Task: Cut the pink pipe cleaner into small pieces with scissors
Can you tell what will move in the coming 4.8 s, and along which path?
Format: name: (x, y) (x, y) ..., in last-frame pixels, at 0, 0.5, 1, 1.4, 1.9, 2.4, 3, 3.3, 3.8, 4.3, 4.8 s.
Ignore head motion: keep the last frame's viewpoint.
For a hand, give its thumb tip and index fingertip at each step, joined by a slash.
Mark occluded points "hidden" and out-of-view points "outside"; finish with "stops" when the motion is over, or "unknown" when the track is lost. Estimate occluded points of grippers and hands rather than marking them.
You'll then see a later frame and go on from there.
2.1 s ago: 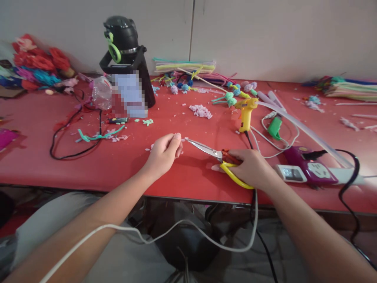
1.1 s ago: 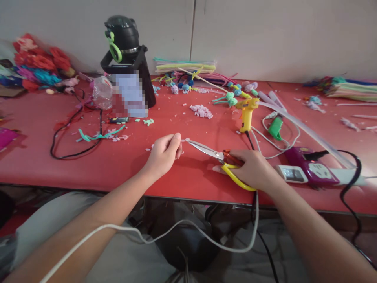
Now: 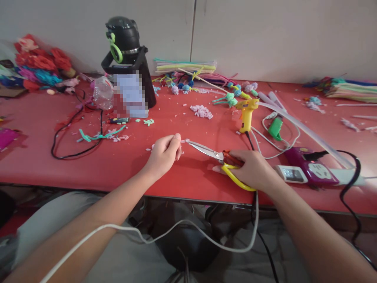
short pink pipe cleaner piece: (183, 141) (184, 142) (184, 141) (156, 142) hidden hidden hidden hidden hidden hidden hidden
short pink pipe cleaner pieces: hidden hidden hidden hidden hidden hidden hidden (204, 107) (202, 103) (177, 123) (176, 164)
left hand: (180, 135)/(176, 153) (181, 135)/(177, 153) (181, 135)/(176, 154) (158, 138)/(143, 150) (167, 147)/(170, 141) (166, 136)/(167, 135) (197, 115)/(202, 110) (197, 115)/(201, 112) (201, 108)/(202, 105) (180, 125)/(180, 124) (175, 161)/(178, 161)
right hand: (214, 169)/(239, 168) (213, 169)/(238, 168) (213, 167)/(239, 167) (212, 167)/(237, 168) (213, 166)/(237, 167) (213, 165)/(234, 167) (213, 161)/(233, 166) (215, 162)/(234, 165) (219, 162)/(232, 165) (214, 165)/(231, 167) (212, 165)/(233, 168)

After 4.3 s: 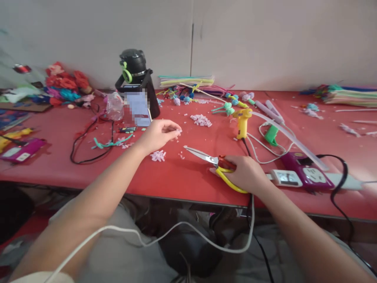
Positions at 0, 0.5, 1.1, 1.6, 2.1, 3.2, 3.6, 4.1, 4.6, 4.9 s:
scissors with yellow and red handles: (216, 163) (217, 163) (218, 160) (210, 146) (214, 143) (209, 148) (216, 152) (215, 163) stops
short pink pipe cleaner pieces: (178, 132) (177, 168) (182, 156) (197, 161) (198, 163) (196, 166) (183, 152) (180, 146) stops
left hand: (180, 134)/(181, 132) (176, 165)/(179, 166) (185, 153)/(183, 160) (197, 160)/(198, 162) (199, 161)/(199, 164) (195, 165)/(193, 171) (183, 151)/(180, 160) (179, 145)/(176, 154) stops
right hand: (212, 169)/(228, 171) (210, 169)/(230, 172) (211, 170)/(231, 170) (198, 162)/(208, 162) (198, 163)/(210, 161) (196, 168)/(208, 165) (205, 162)/(230, 164) (209, 176)/(230, 172) stops

